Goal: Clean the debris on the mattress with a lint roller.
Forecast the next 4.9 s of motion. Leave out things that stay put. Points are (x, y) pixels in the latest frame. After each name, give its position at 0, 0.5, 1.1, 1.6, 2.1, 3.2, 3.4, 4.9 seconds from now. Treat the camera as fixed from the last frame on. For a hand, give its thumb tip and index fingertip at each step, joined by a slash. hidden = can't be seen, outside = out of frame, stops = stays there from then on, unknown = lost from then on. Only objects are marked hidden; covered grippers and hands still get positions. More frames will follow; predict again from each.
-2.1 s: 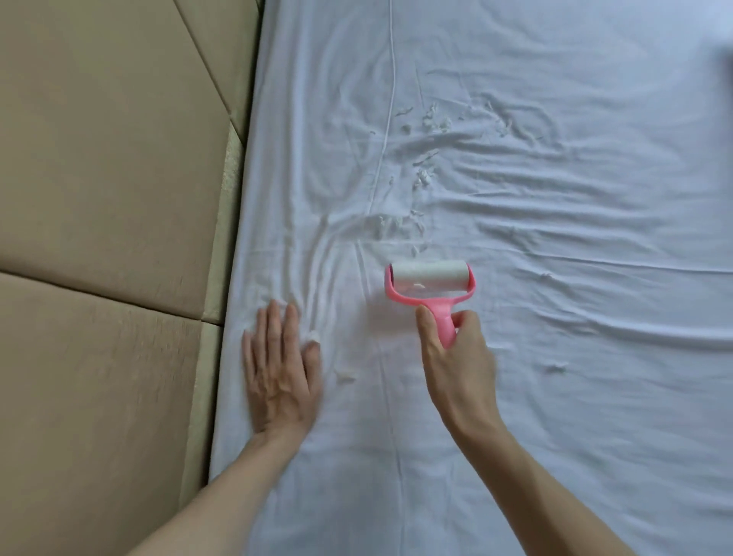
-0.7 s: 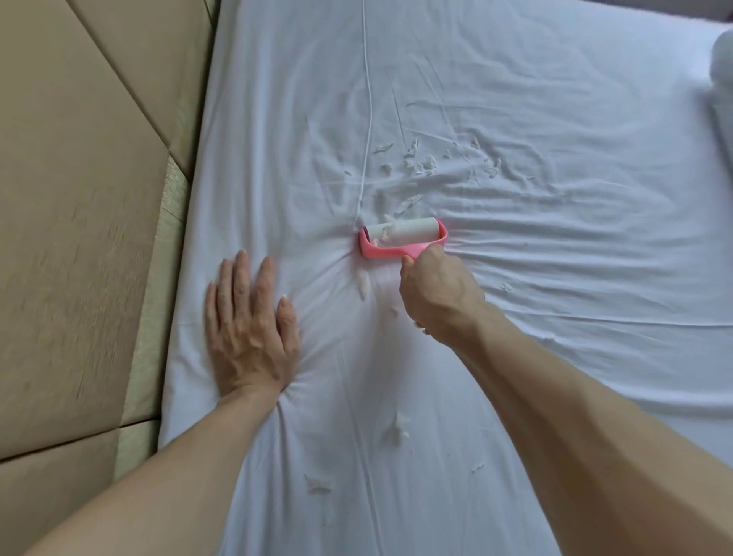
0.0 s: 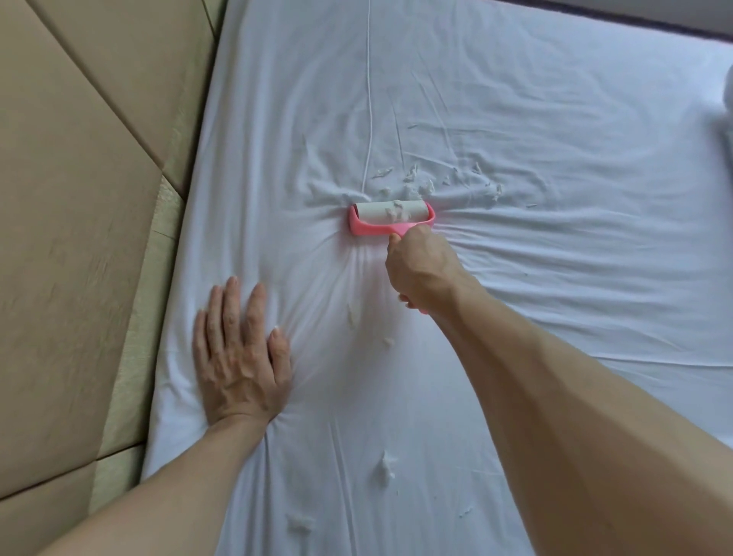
pink lint roller: (394, 222) (390, 195) (387, 173) (387, 152) (423, 214) hidden hidden hidden
right hand: (390, 234)/(406, 249) (389, 205)/(399, 223) (385, 183)/(400, 205) (390, 166)/(407, 172) (439, 243)/(458, 251) unknown

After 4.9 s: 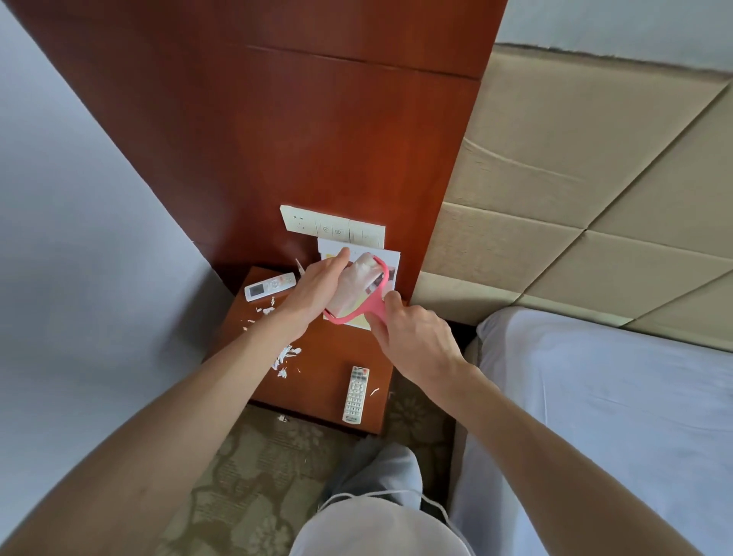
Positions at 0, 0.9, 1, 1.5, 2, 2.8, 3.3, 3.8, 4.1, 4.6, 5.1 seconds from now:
pink lint roller: (361, 293) (362, 269) (352, 268) (300, 269) (275, 281) (270, 301) (288, 296) (288, 295) (286, 294) (282, 305) (290, 301)
left hand: (346, 247)/(354, 265) (344, 222)/(352, 244) (337, 221)/(347, 246) (310, 232)/(310, 268) (290, 261)/(291, 279) (297, 278)/(302, 290) (297, 297)/(299, 297) (303, 277)/(277, 292) (299, 275)/(278, 297) (281, 276)/(283, 293) (299, 283)/(288, 305)
right hand: (371, 309)/(391, 299) (373, 280)/(391, 262) (363, 279)/(382, 263) (304, 277)/(327, 277) (278, 289)/(300, 291) (275, 307)/(296, 312) (291, 301)/(311, 307) (289, 298)/(308, 301) (287, 297)/(307, 300) (285, 309)/(305, 310) (292, 309)/(312, 314)

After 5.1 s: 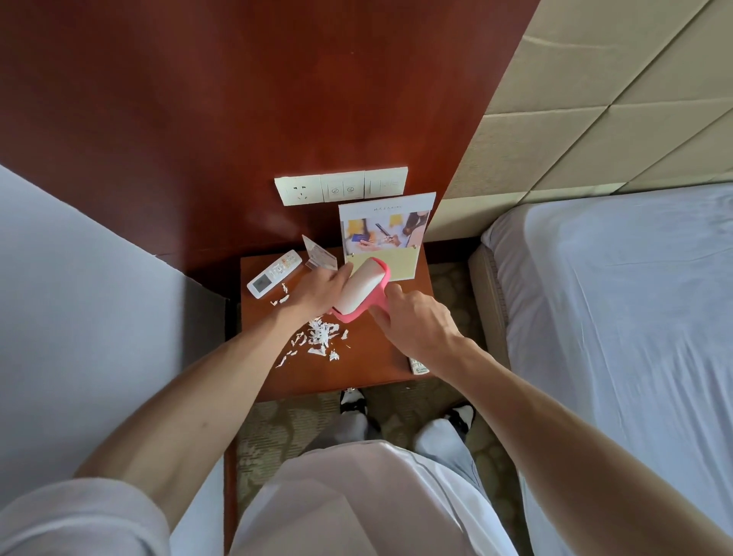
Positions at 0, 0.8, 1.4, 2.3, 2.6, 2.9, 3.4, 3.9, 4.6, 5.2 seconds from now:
pink lint roller: (364, 292) (377, 287) (379, 289) (407, 289) (434, 296) (536, 320) outside outside outside outside
left hand: (351, 266)/(344, 293) (375, 263)/(366, 288) (377, 258)/(371, 266) (384, 265)/(360, 293) (419, 278)/(391, 295) (482, 286)/(460, 305) outside/(730, 330) outside outside outside
right hand: (374, 300)/(392, 296) (388, 294)/(406, 294) (390, 298)/(409, 297) (419, 301)/(437, 301) (445, 309)/(461, 310) (543, 332)/(551, 339) outside outside outside outside

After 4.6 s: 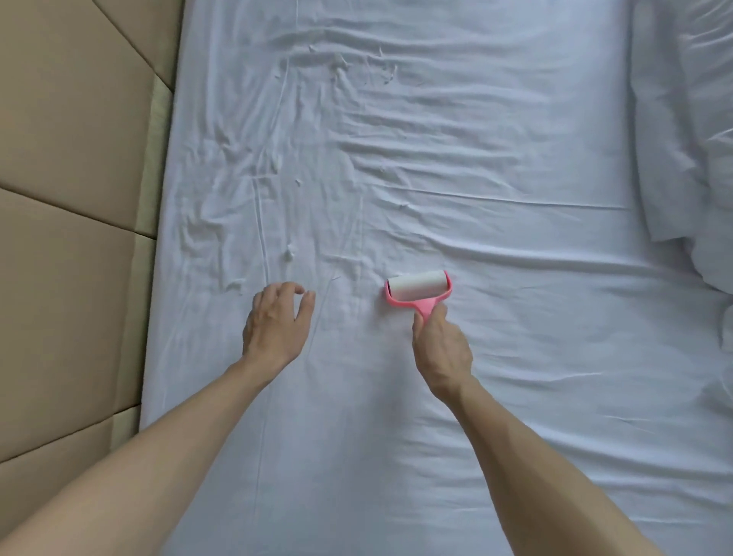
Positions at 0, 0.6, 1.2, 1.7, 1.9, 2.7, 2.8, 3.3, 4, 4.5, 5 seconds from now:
pink lint roller: (420, 295) (404, 231) (395, 187) (393, 159) (389, 143) (378, 92) (377, 87) (371, 65) (319, 0) (325, 27) (337, 58)
left hand: (307, 293)/(301, 295) (288, 168)/(274, 152) (286, 143)/(266, 115) (285, 145)/(265, 115) stops
right hand: (423, 314)/(437, 312) (409, 245)/(418, 253) (399, 198)/(411, 208) (395, 172)/(411, 179) (390, 155)/(406, 164) (380, 105)/(393, 115) (381, 101)/(392, 110) (375, 80)/(385, 89) (326, 12)/(342, 25) (327, 35)/(340, 49) (340, 69)/(353, 79)

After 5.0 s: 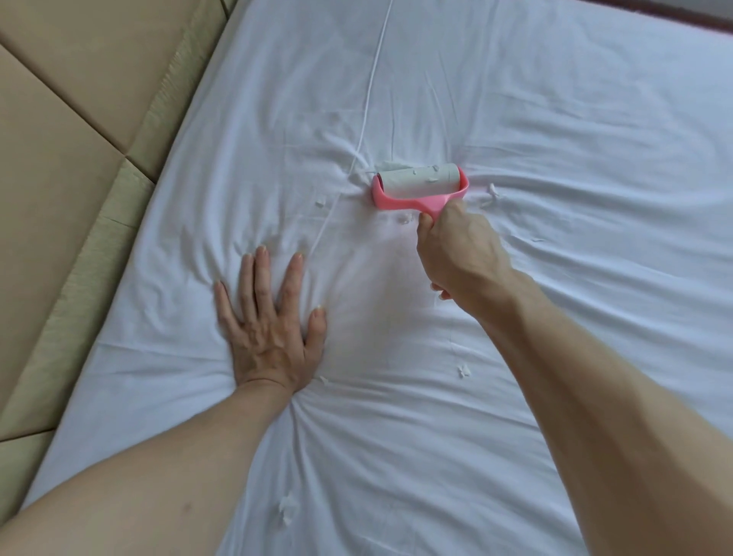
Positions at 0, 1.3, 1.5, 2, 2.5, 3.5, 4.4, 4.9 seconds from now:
pink lint roller: (421, 191) (436, 255) (450, 259) outside hidden hidden hidden hidden
left hand: (313, 305)/(288, 255) (313, 306)/(290, 257) (313, 306)/(290, 257) (282, 345)/(290, 345) unknown
right hand: (424, 210)/(438, 223) (441, 284)/(455, 290) (454, 291)/(476, 311) outside unknown

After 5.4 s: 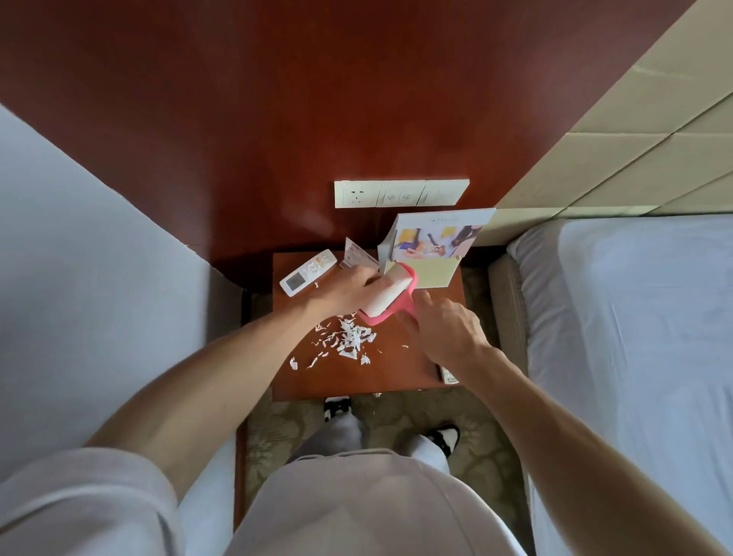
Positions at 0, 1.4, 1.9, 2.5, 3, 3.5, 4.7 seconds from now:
pink lint roller: (389, 296) (408, 300) (412, 307) (429, 300) (470, 307) outside outside
left hand: (397, 275)/(372, 298) (383, 260)/(380, 293) (405, 274)/(402, 285) (392, 266)/(381, 311) (433, 264)/(420, 299) (699, 323)/(657, 345) outside
right hand: (402, 303)/(419, 297) (419, 312)/(442, 310) (423, 318)/(443, 319) (437, 316)/(460, 322) (481, 324)/(499, 329) outside outside

